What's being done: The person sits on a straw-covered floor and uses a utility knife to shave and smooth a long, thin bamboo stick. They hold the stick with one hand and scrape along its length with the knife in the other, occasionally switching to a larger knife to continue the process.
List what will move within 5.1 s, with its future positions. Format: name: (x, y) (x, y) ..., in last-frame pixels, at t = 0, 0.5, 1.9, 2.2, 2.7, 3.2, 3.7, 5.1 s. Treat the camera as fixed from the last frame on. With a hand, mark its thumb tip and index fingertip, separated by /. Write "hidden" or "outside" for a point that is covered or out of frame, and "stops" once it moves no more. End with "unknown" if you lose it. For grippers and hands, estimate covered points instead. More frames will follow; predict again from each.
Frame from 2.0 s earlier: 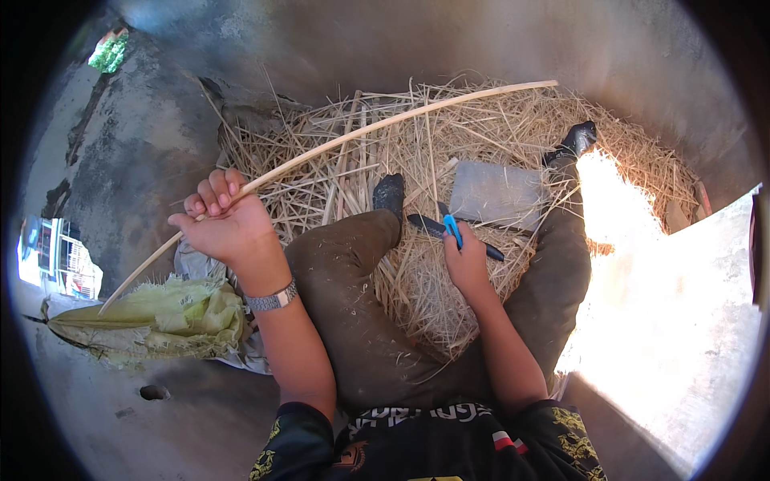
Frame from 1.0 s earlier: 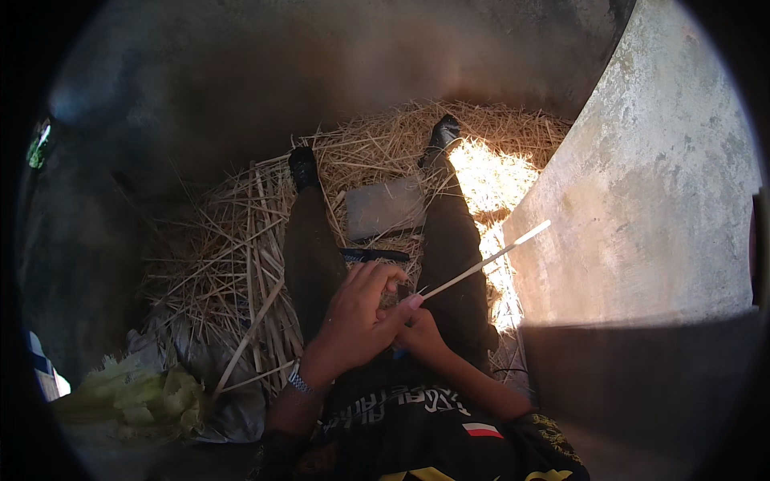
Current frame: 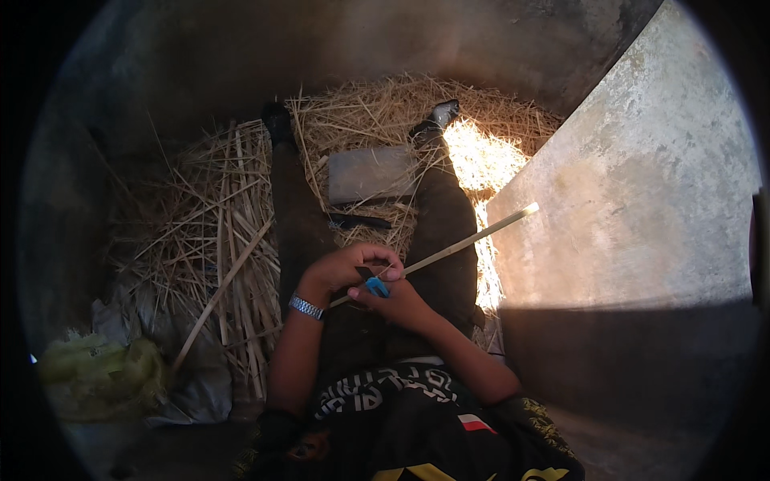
long thin bamboo stick: (409, 269) (369, 244) (371, 268) (367, 271) (362, 274) (358, 275) (361, 277) (354, 278)
blue utility knife: (379, 289) (424, 240) (424, 246) (420, 249) (495, 160) (438, 234) (444, 222) (441, 202)
left hand: (393, 269)/(399, 272) (369, 250)/(367, 259) (380, 267)/(372, 273) (380, 268)/(374, 275) (375, 263)/(368, 273) (372, 262)/(366, 275) (375, 265)/(369, 280) (372, 263)/(366, 271)
right hand: (354, 289)/(362, 297) (416, 240)/(426, 242) (420, 250)/(434, 255) (415, 255)/(433, 257) (496, 168)/(497, 183) (434, 236)/(444, 243) (437, 224)/(454, 227) (428, 213)/(446, 216)

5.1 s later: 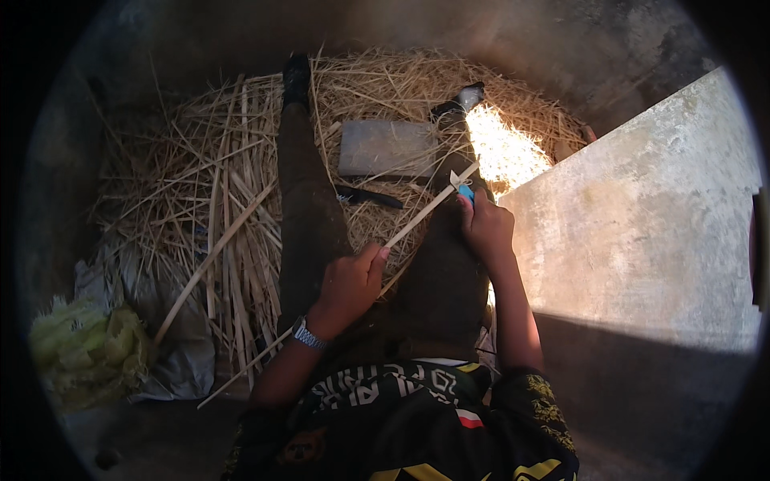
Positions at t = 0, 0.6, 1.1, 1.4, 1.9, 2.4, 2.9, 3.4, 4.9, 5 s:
long thin bamboo stick: (366, 265) (360, 266) (355, 261) (350, 271) (355, 260) (359, 270) (373, 277) (367, 266) (365, 281) (362, 284)
blue utility knife: (467, 194) (516, 163) (432, 213) (436, 213) (516, 167) (439, 226) (571, 184) (440, 230) (511, 206) (513, 206)
left hand: (388, 250)/(379, 258) (375, 251)/(370, 255) (377, 251)/(372, 251) (373, 260)/(375, 249) (380, 247)/(376, 241) (390, 254)/(386, 253) (391, 269)/(389, 263) (387, 255)/(380, 260) (359, 230)/(400, 254) (345, 224)/(394, 242)
right hand: (452, 203)/(470, 208) (503, 156)/(495, 170) (428, 216)/(441, 226) (428, 219)/(445, 226) (514, 169)/(505, 191) (433, 231)/(449, 241) (554, 181)/(551, 189) (436, 234)/(451, 242) (508, 189)/(487, 193) (507, 190)/(488, 193)

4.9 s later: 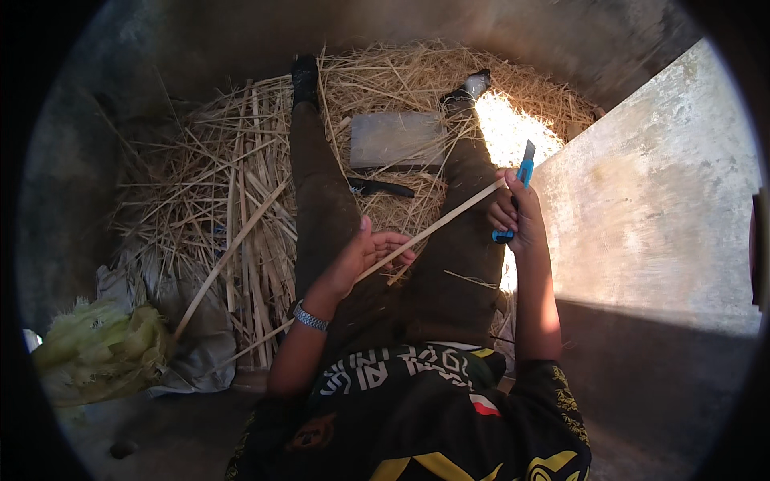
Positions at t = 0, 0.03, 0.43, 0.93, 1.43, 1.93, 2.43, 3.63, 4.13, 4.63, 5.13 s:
long thin bamboo stick: (375, 267) (373, 270) (363, 282) (361, 284) (361, 284) (363, 284) hidden (383, 263) (393, 258) (392, 260) (389, 263)
blue utility knife: (519, 186) (520, 187) (525, 199) (526, 200) (529, 200) (531, 201) hidden (461, 225) (488, 215) (498, 198) (472, 231)
left hand: (366, 217)/(409, 240) (352, 212)/(403, 228) (292, 206)/(369, 189) (312, 212)/(378, 199) (332, 242)/(384, 205) (336, 258)/(390, 212) (342, 253)/(395, 218) (397, 259)/(385, 266) (395, 258)/(387, 271) (401, 265)/(393, 274) (393, 262)/(387, 267)
right hand: (514, 169)/(494, 175) (513, 170)/(494, 175) (518, 183)/(501, 187) (520, 184)/(502, 189) stops

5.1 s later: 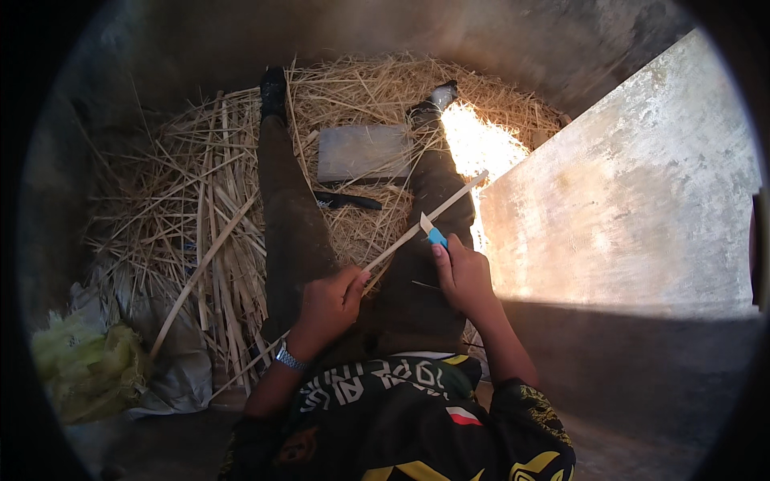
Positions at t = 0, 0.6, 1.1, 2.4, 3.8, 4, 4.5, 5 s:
long thin bamboo stick: (359, 275) (357, 278) (360, 286) (364, 284) (357, 287) (351, 293) (354, 285) (358, 281)
blue utility knife: (439, 240) (527, 194) (507, 178) (441, 245) (424, 259) (434, 245) (433, 246) (442, 230)
left hand: (363, 274)/(357, 279) (360, 283)/(355, 287) (359, 288)/(351, 298) (365, 283)/(354, 301) (368, 286)/(355, 295) (365, 290)/(353, 300) (361, 279)/(353, 292) (364, 275)/(356, 289)
right hand: (436, 247)/(448, 254) (517, 200)/(509, 204) (495, 199)/(498, 207) (434, 251)/(452, 253) (421, 264)/(436, 275) (441, 246)/(457, 255) (433, 251)/(441, 264) (442, 230)/(457, 234)

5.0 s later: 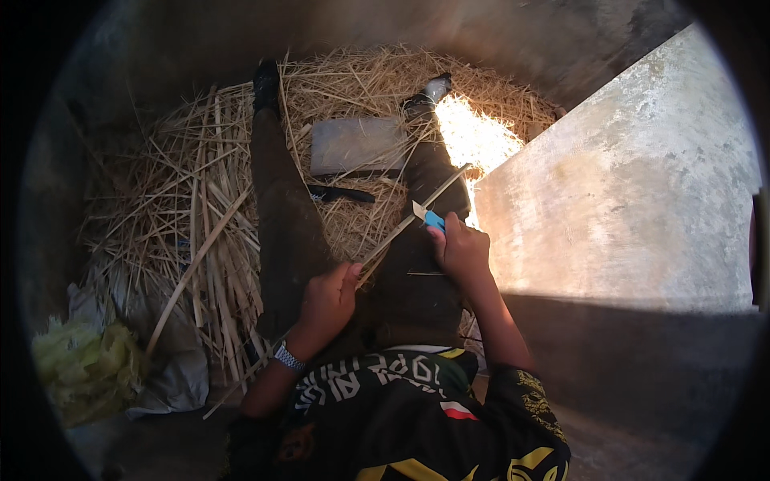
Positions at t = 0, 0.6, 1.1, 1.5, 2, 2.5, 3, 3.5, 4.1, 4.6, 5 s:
blue utility knife: (437, 222) (417, 235) (501, 179) (421, 232) (470, 191) (413, 243) (453, 199) (406, 242) (459, 218) (459, 202) (474, 172)
right hand: (436, 222)/(452, 227) (416, 239)/(430, 249) (490, 189)/(490, 206) (418, 237)/(433, 247) (464, 198)/(469, 218) (406, 250)/(425, 256) (447, 204)/(456, 219) (400, 248)/(421, 249) (460, 219)/(459, 230) (447, 205)/(461, 215) (475, 175)/(470, 184)

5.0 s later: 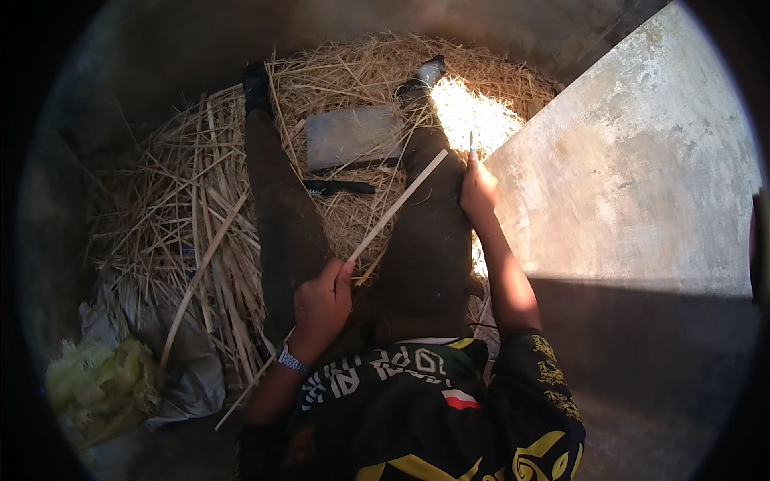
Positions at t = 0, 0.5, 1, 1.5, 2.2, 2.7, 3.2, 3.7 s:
blue utility knife: (472, 154) (413, 217) (555, 143) (401, 222) (412, 206) (516, 146) (406, 226) (430, 202)
right hand: (473, 157)/(469, 166) (407, 224)/(427, 225) (541, 142)/(531, 157) (398, 230)/(417, 232) (410, 213)/(428, 222) (504, 152)/(500, 174) (402, 232)/(422, 241) (429, 208)/(444, 225)

